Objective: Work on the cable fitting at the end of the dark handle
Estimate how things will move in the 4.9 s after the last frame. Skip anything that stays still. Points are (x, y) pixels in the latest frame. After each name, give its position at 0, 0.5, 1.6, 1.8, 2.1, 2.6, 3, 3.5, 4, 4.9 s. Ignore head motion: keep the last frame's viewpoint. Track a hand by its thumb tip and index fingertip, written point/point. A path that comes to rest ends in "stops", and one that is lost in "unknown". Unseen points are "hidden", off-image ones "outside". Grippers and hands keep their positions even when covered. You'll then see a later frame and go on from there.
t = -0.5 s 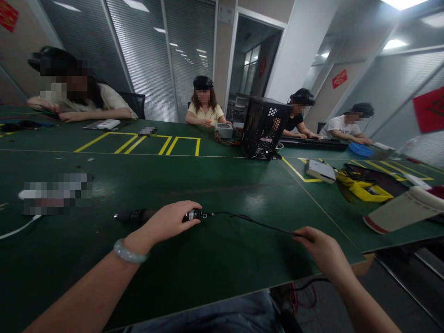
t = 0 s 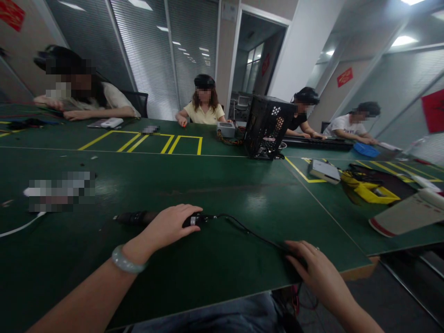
dark cylindrical tool handle: (158, 218) (160, 218) (170, 211) stops
black cable with wire terminals: (267, 240) (261, 242) (247, 245) (250, 247) (249, 247) (245, 250) stops
left hand: (198, 228)/(201, 211) (199, 224)/(202, 208) (209, 206)/(211, 202) (209, 207)/(213, 206) (209, 208)/(212, 206) (210, 214)/(213, 212) stops
right hand: (289, 258)/(284, 245) (245, 232)/(242, 228) (221, 204)/(221, 205) (222, 209)/(222, 210) (222, 210)/(221, 210) (220, 215)/(220, 214) (221, 215)/(221, 213) (222, 215)/(221, 213) (221, 215)/(222, 213) (219, 217)/(218, 215)

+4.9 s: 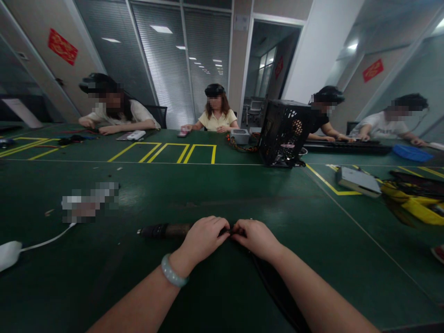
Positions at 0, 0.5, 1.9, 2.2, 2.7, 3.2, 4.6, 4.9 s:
black cable with wire terminals: (265, 279) (267, 280) (262, 276) (261, 275) (261, 276) (260, 275) stops

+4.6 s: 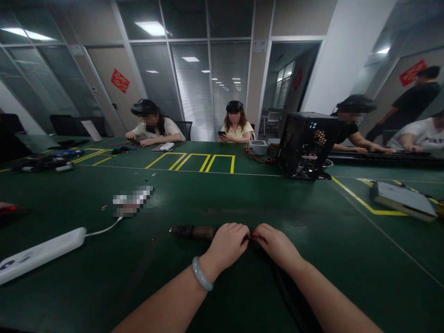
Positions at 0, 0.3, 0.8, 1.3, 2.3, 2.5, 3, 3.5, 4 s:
black cable with wire terminals: (282, 289) (280, 286) (279, 284) (279, 283) (282, 283) (280, 283) (279, 280) (277, 278) (279, 282)

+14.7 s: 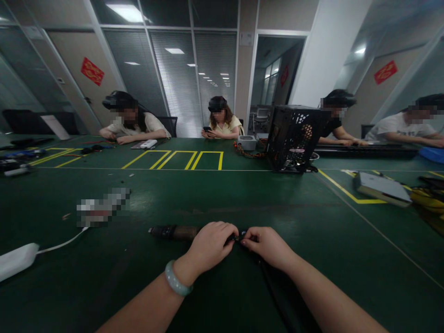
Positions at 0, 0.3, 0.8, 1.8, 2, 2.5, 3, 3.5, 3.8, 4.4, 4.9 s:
black cable with wire terminals: (270, 289) (270, 288) (269, 285) (269, 288) (269, 288) (273, 294) (277, 303) (277, 303) (276, 301) stops

